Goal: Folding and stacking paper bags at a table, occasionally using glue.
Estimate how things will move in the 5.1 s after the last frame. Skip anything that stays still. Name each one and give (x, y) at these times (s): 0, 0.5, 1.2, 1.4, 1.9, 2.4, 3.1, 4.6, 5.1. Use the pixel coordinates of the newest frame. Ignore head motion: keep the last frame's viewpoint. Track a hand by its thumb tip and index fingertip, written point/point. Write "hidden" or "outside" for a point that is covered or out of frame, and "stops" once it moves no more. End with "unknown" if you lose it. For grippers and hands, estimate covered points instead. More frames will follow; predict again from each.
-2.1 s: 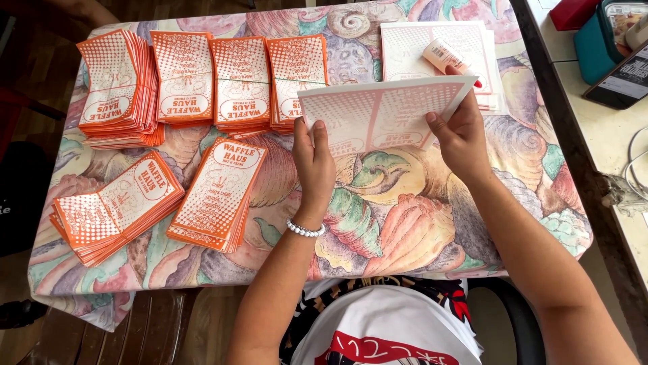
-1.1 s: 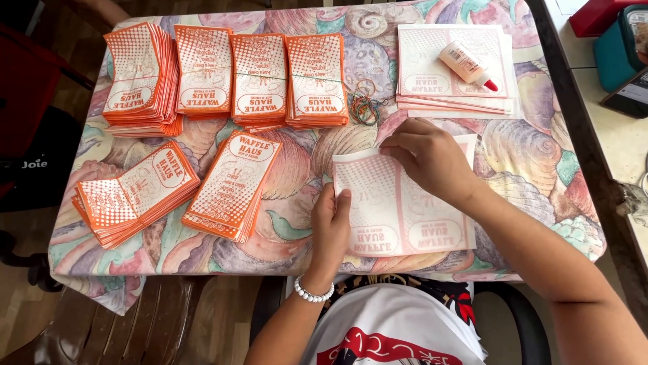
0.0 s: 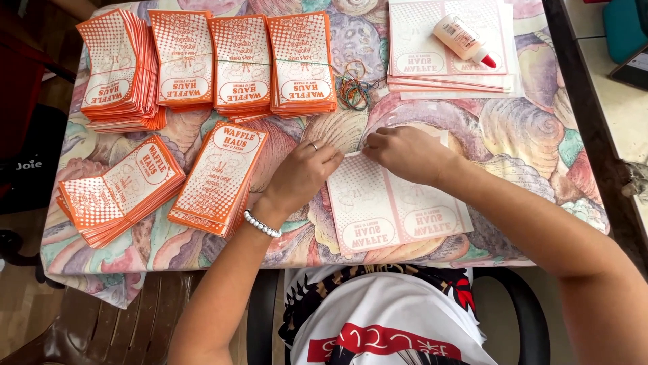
left hand: (334, 160)/(342, 160) (334, 161)/(335, 167) (333, 163)/(329, 170) (322, 164)/(319, 172) (341, 179)/(350, 152) (344, 183)/(355, 151) (354, 175)/(372, 150) (388, 171)/(402, 144) (406, 136)/(408, 138)
right hand: (374, 152)/(378, 158) (371, 154)/(376, 159) (370, 158)/(366, 159) (369, 158)/(363, 159) (374, 154)/(374, 155) (398, 148)/(401, 152) (424, 147)/(431, 153) (439, 147)/(425, 139) (461, 146)/(444, 141)

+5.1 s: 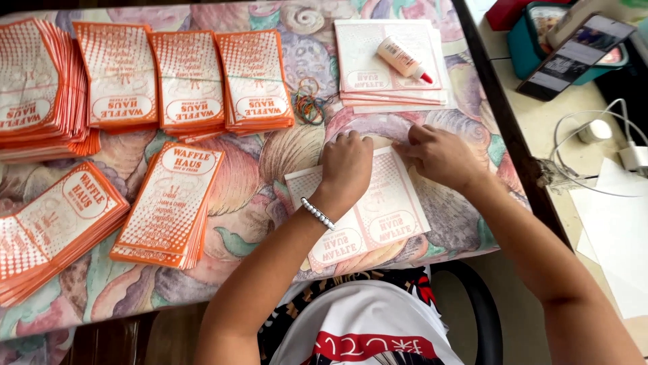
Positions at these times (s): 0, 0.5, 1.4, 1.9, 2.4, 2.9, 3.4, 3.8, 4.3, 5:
Waffle Haus paper bag sheet: (357, 207) (378, 207) (361, 228) stops
left hand: (361, 149)/(363, 151) (359, 164)/(354, 162) (308, 205)/(305, 183) (309, 206)/(304, 180) (308, 204)/(301, 180) (308, 205)/(302, 181) (307, 203)/(305, 178) (304, 201)/(307, 178) (334, 200)/(331, 172) (343, 200)/(345, 171)
right hand: (410, 155)/(395, 152) (389, 136)/(387, 121) (309, 175)/(307, 172) (312, 181)/(307, 179) (329, 179)/(331, 181) (329, 181)/(335, 184) (337, 177)/(340, 178) (343, 179)/(345, 180) (364, 175)/(366, 177) (367, 175)/(368, 177)

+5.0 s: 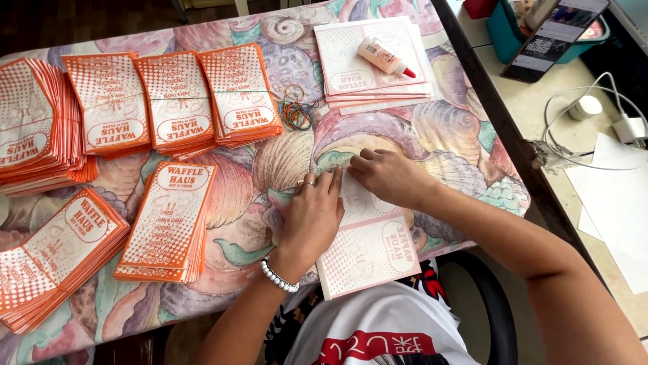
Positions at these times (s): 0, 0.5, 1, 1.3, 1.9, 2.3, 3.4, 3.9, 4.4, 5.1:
Waffle Haus paper bag sheet: (362, 223) (363, 226) (364, 225) (364, 224) (361, 225) (361, 223) (361, 163) (359, 168) (347, 196) (321, 133)
left hand: (339, 201)/(338, 171) (349, 199)/(343, 171) (343, 201)/(342, 173) (344, 202)/(342, 173) (342, 203)/(342, 173) (343, 200)/(344, 172) (294, 157)/(268, 140) (306, 185)/(305, 175) (290, 179)/(299, 177) (278, 132)/(263, 102)
right hand: (360, 174)/(361, 175) (372, 172)/(376, 175) (378, 174)/(384, 178) (380, 173)/(385, 176) (384, 171)/(369, 168) (385, 170)/(360, 168) (368, 153)/(377, 137) (365, 157)/(375, 138) (380, 166)/(353, 113) (328, 113)/(322, 38)

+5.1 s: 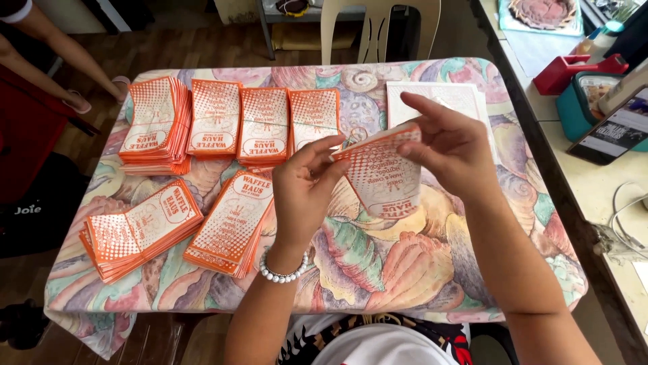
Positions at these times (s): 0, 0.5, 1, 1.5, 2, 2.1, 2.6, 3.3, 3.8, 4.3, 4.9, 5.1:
Waffle Haus paper bag sheet: (383, 170) (380, 128) (372, 129) (379, 137) (368, 151) (365, 158) (351, 150) (359, 175) (359, 202) (380, 208) stops
left hand: (348, 162)/(342, 137) (379, 82)/(376, 36) (362, 90)/(367, 68) (378, 98)/(381, 94) (356, 107)/(359, 108) (345, 117)/(350, 119) (323, 123)/(329, 125) (318, 138)/(319, 141) (327, 205)/(330, 204) (335, 217)/(344, 201) (341, 226)/(349, 205) (343, 228)/(349, 205)
right hand: (393, 155)/(400, 96) (415, 138)/(424, 110) (419, 130)/(433, 61) (408, 120)/(417, 104) (409, 130)/(416, 107) (402, 134)/(408, 108) (378, 143)/(384, 139) (403, 133)/(408, 106) (335, 227)/(345, 202) (360, 234)/(368, 230) (369, 232)/(368, 229) (361, 220)/(361, 216)

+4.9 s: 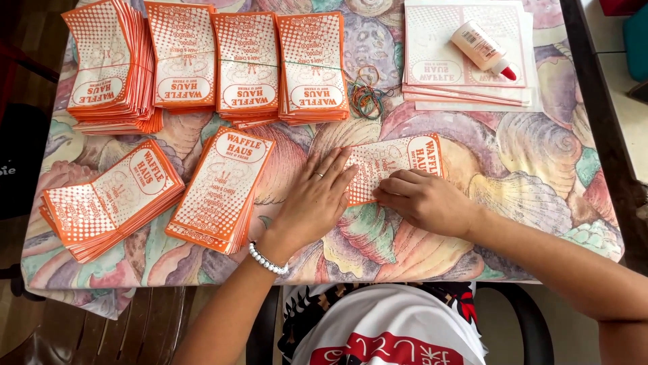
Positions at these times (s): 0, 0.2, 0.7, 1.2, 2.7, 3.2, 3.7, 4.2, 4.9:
Waffle Haus paper bag sheet: (390, 169) (392, 167) (392, 169) (387, 168) (224, 175) stops
glue bottle with red cap: (482, 50) (482, 50) (482, 50) (482, 50) (506, 48) (567, 45) (595, 73) stops
Waffle Haus paper bag sheet: (464, 45) (464, 45) (464, 45) (464, 45) (464, 45) (464, 45) (483, 49) (469, 45) (462, 39)
left hand: (348, 195)/(357, 169) (350, 196)/(357, 169) (348, 198)/(356, 170) (364, 203)/(359, 172) (336, 135)/(334, 118) (438, 94)/(427, 95) (451, 71)/(446, 58) (419, 84)/(420, 89) (442, 73)/(425, 51)
right hand: (382, 203)/(380, 198) (372, 190)/(372, 184) (423, 149)/(427, 139) (364, 176)/(363, 156) (467, 60)/(503, 14) (511, 54)/(528, 33) (447, 76)/(444, 73) (475, 49)/(498, 56) (458, 59)/(464, 60)

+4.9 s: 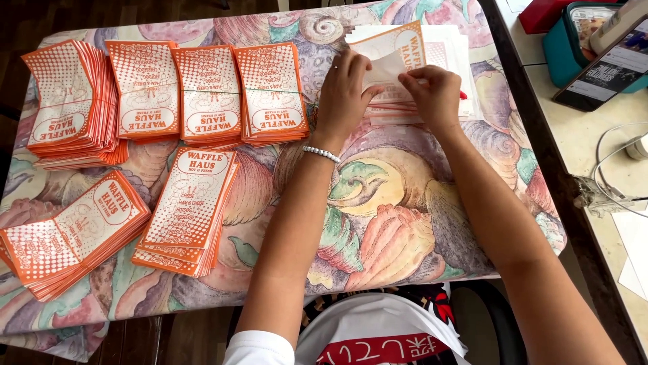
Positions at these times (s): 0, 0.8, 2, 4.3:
glue bottle with red cap: (459, 93) (459, 93) (415, 88) (445, 81)
Waffle Haus paper bag sheet: (390, 61) (388, 62) (386, 86) (322, 134)
left hand: (386, 90)/(367, 72) (359, 91)/(373, 93) (358, 82)/(342, 64) (286, 120)/(280, 116)
right hand: (400, 77)/(406, 78) (404, 75)/(407, 79) (402, 104)/(409, 95) outside

